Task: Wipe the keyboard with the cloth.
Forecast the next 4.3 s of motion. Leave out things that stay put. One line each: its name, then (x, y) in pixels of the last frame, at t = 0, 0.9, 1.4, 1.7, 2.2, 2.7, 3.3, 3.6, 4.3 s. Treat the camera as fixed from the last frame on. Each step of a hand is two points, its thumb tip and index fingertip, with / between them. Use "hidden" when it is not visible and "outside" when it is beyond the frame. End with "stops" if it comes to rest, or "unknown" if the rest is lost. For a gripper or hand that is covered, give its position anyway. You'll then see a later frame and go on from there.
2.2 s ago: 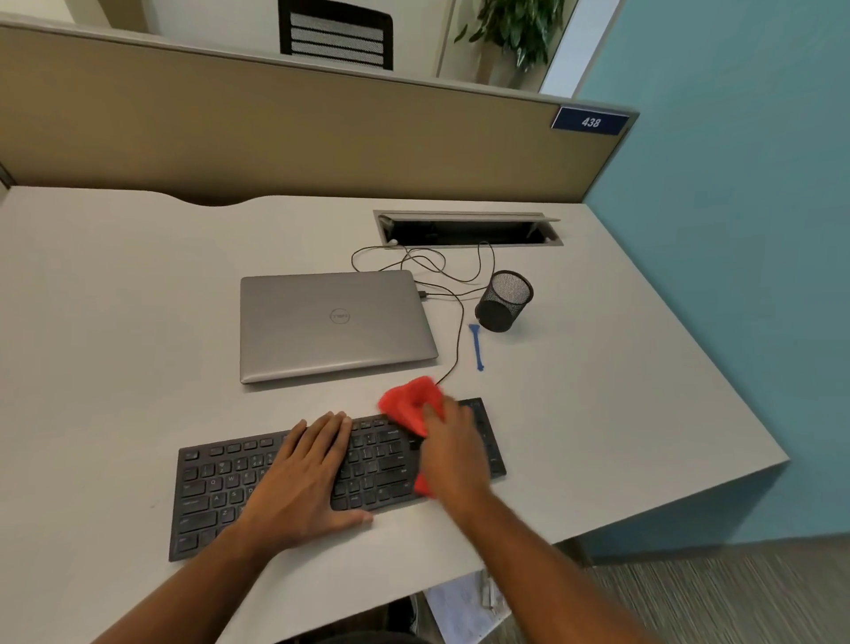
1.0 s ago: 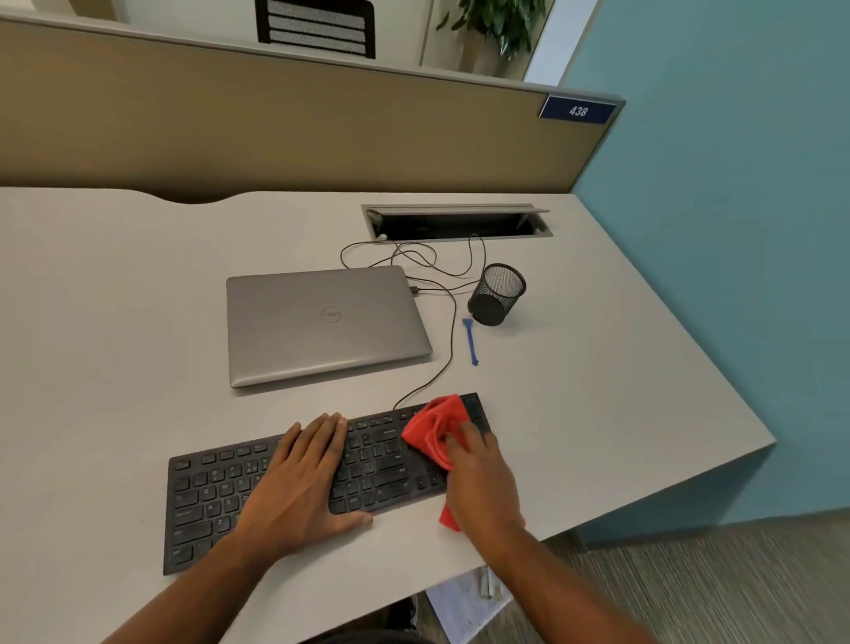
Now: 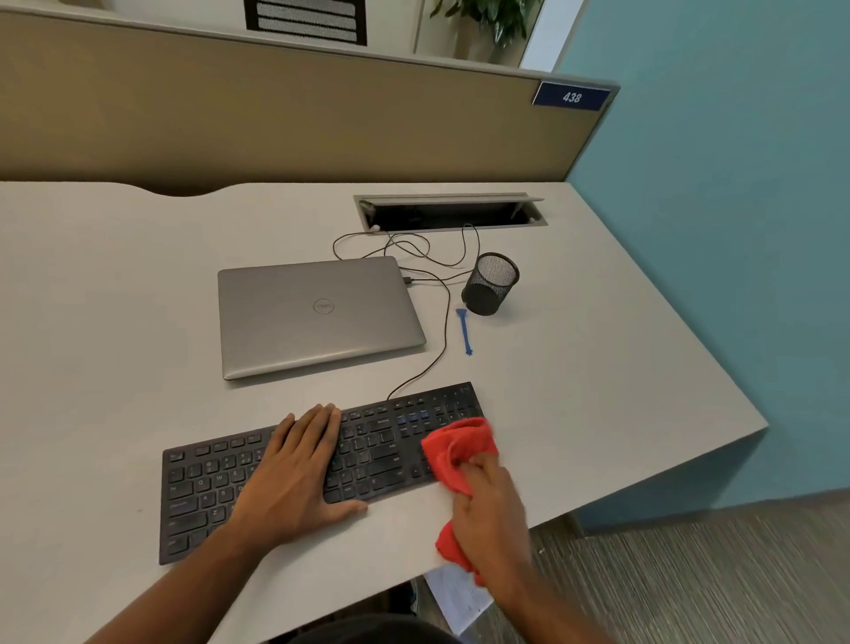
red cloth: (460, 478) (463, 408) (454, 422) (383, 444) (384, 448) (276, 468) (263, 473) (246, 462) (193, 535)
left hand: (369, 505)/(338, 414) (370, 504)/(338, 411) (370, 504)/(336, 414) (374, 502)/(337, 405) (247, 545)/(195, 433) (205, 555)/(161, 436) (195, 558)/(154, 436) (195, 564)/(152, 435) (194, 558)/(146, 433)
right hand: (461, 490)/(448, 471) (471, 402)/(462, 396) (453, 432)/(455, 394) (353, 458)/(357, 406) (366, 461)/(368, 407) (256, 483)/(249, 427) (247, 490)/(223, 442) (258, 461)/(228, 423) (176, 548)/(161, 531)

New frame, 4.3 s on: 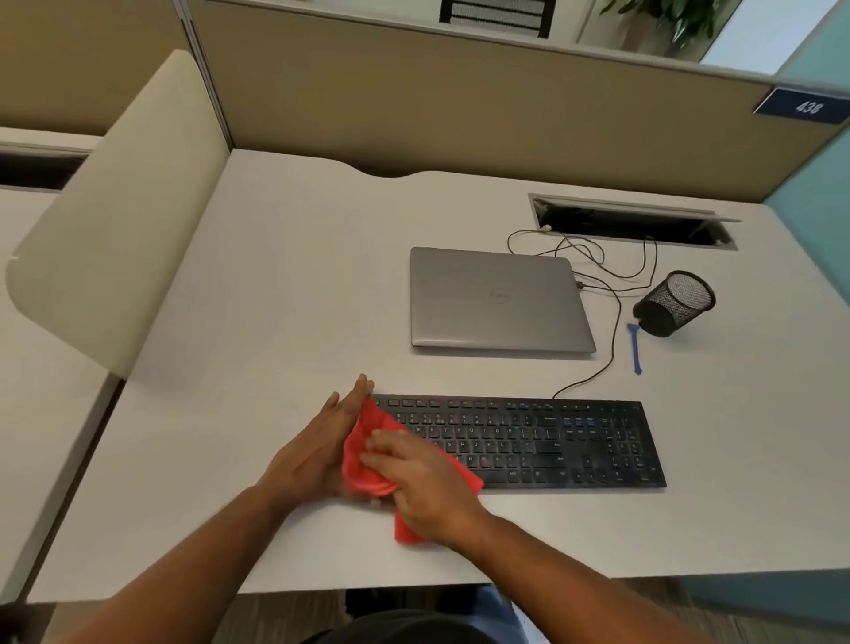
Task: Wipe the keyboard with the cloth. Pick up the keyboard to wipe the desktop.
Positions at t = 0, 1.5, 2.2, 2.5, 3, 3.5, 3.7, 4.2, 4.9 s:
red cloth: (392, 471) (445, 473) (591, 425) (445, 435) (568, 463) (575, 428) (653, 432) (643, 435) (348, 535)
black keyboard: (509, 442) (509, 442) (509, 442) (509, 442) (509, 442) (509, 442) (509, 442) (508, 442) (529, 406)
left hand: (388, 491)/(363, 375) (392, 496)/(372, 380) (394, 494)/(373, 381) (393, 496)/(374, 382) (392, 497)/(374, 383) (393, 496)/(375, 385) (394, 494)/(376, 386) (393, 494)/(375, 387) (420, 439)/(441, 346)
right hand: (382, 478)/(366, 460) (449, 473)/(438, 464) (602, 431)/(600, 403) (432, 452)/(431, 413) (565, 467)/(555, 447) (564, 416)/(556, 399) (657, 423)/(641, 399) (633, 442)/(630, 407) (351, 590)/(331, 535)

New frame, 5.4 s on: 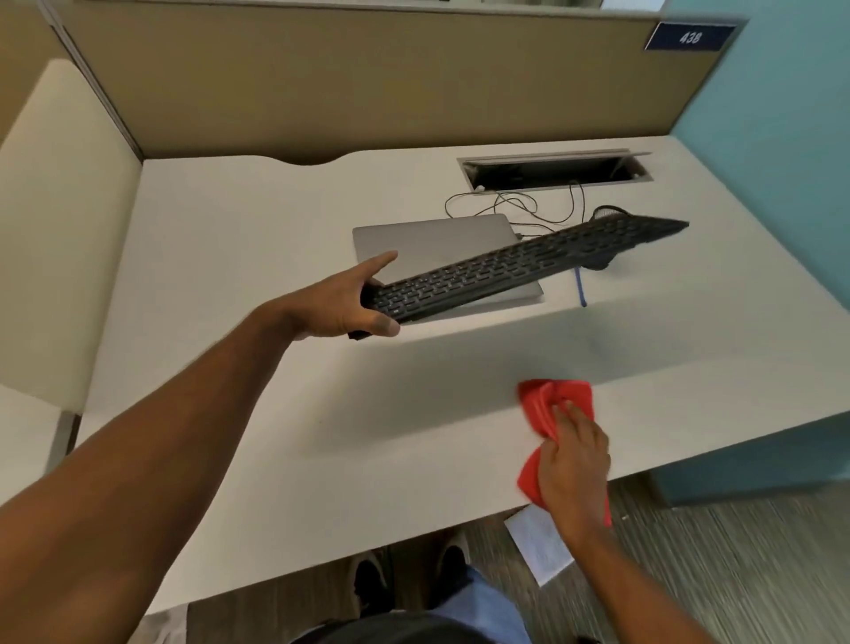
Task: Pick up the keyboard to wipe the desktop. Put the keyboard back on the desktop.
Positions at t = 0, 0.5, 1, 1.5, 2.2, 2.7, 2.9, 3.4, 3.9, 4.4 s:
red cloth: (558, 436) (366, 403) (644, 395) (666, 429) (694, 389) (803, 470) (760, 379) (692, 369) stops
black keyboard: (511, 268) (509, 257) (529, 287) (524, 306) (519, 350) (517, 372) (515, 377) (504, 386) stops
left hand: (399, 330)/(398, 258) (387, 332)/(391, 251) (417, 363)/(421, 282) (431, 382)/(434, 302) (444, 422)/(442, 337) (431, 434)/(440, 345) (431, 442)/(436, 348) (419, 453)/(421, 356) (430, 443)/(396, 346) (478, 375)/(437, 339)
right hand: (557, 443)/(560, 412) (361, 431)/(351, 384) (644, 402)/(653, 379) (656, 431)/(670, 408) (676, 382)/(709, 374) (805, 486)/(818, 473) (774, 385)/(782, 371) (659, 370)/(675, 341) (650, 368)/(664, 343) (640, 364)/(660, 336)

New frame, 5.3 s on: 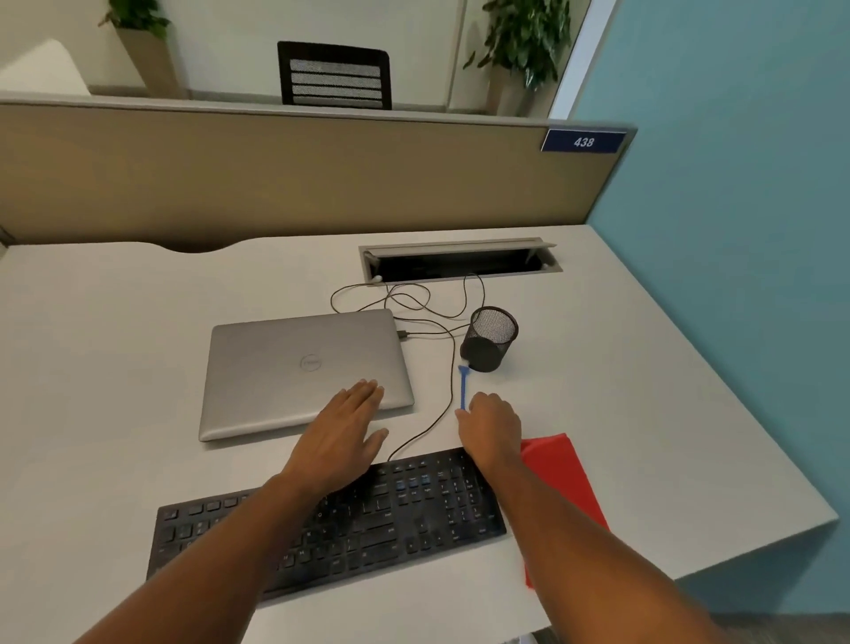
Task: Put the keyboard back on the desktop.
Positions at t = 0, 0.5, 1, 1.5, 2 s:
small blue brush: (464, 388) (475, 378) (512, 318) (489, 334) (487, 335)
left hand: (387, 422)/(379, 375) (408, 385)/(399, 343) (484, 347)/(467, 295) (491, 340)/(481, 297) (491, 335)/(481, 297)
right hand: (460, 407)/(473, 413) (495, 398)/(497, 400) (522, 329)/(525, 309) (498, 344)/(503, 328) (497, 341)/(501, 331)

